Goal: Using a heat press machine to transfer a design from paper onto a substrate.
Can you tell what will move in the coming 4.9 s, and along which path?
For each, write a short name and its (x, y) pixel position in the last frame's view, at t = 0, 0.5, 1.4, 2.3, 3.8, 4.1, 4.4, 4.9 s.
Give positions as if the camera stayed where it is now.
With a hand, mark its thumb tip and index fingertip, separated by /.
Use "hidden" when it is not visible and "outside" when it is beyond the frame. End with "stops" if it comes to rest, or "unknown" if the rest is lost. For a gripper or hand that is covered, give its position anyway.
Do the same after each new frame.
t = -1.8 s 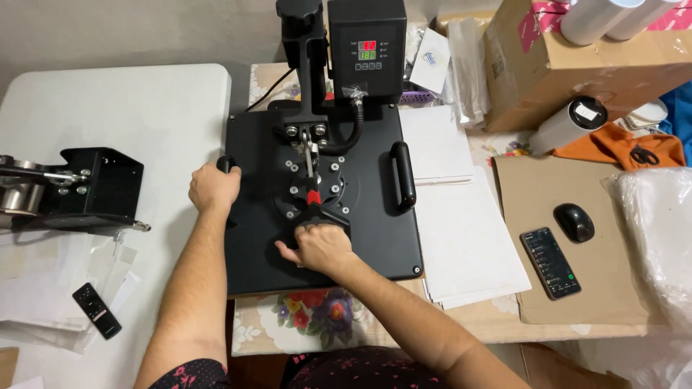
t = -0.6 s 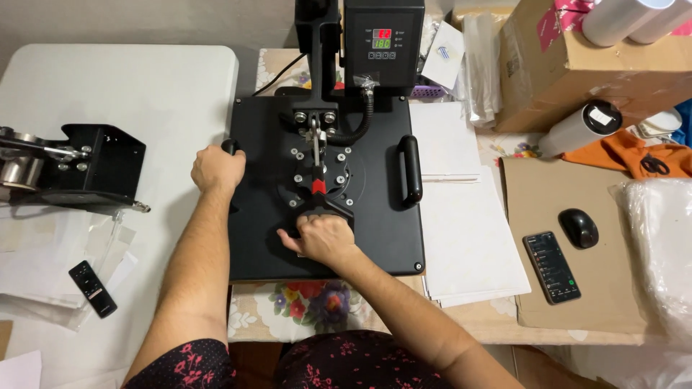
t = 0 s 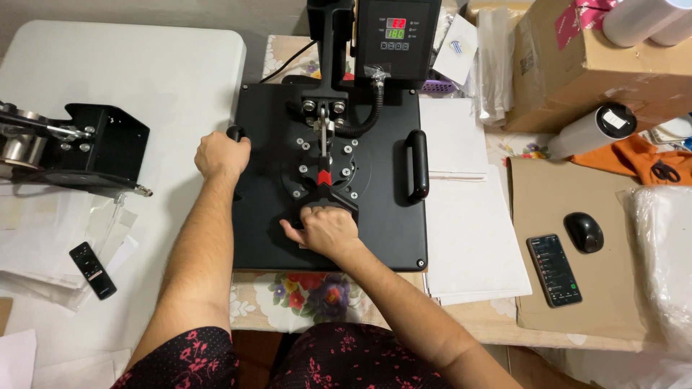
left hand: (240, 142)/(233, 153) (242, 142)/(232, 152) (239, 141)/(232, 149) (240, 141)/(232, 149) (241, 141)/(234, 150) (240, 141)/(233, 150) (241, 139)/(234, 148) (245, 134)/(230, 135)

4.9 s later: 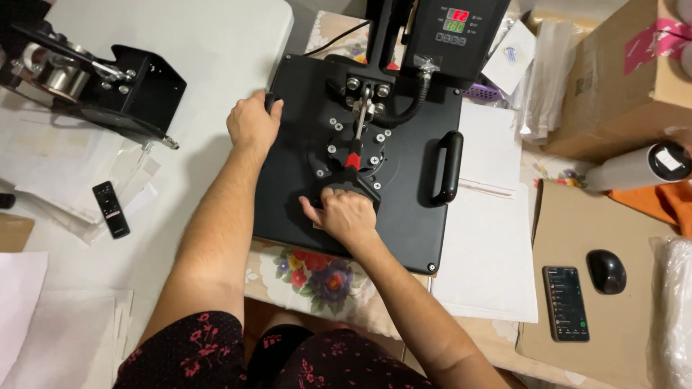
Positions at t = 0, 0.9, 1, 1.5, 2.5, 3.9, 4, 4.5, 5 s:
left hand: (280, 104)/(265, 102) (272, 117)/(262, 116) (272, 117)/(262, 117) (270, 118)/(260, 119) (270, 119)/(260, 117) (268, 121)/(263, 97) (268, 120)/(264, 101) (265, 120)/(266, 99) (275, 114)/(263, 107)
right hand: (303, 205)/(332, 207) (304, 206)/(332, 208) (304, 206)/(332, 208) (303, 206)/(332, 208) (432, 137)/(458, 127) (438, 136)/(453, 138) stops

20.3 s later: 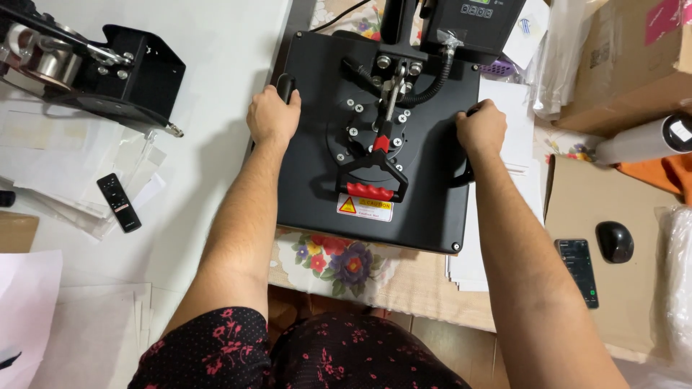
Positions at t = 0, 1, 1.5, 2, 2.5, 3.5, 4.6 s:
right hand: (465, 116)/(474, 112) (466, 114)/(481, 110) (467, 121)/(481, 128) stops

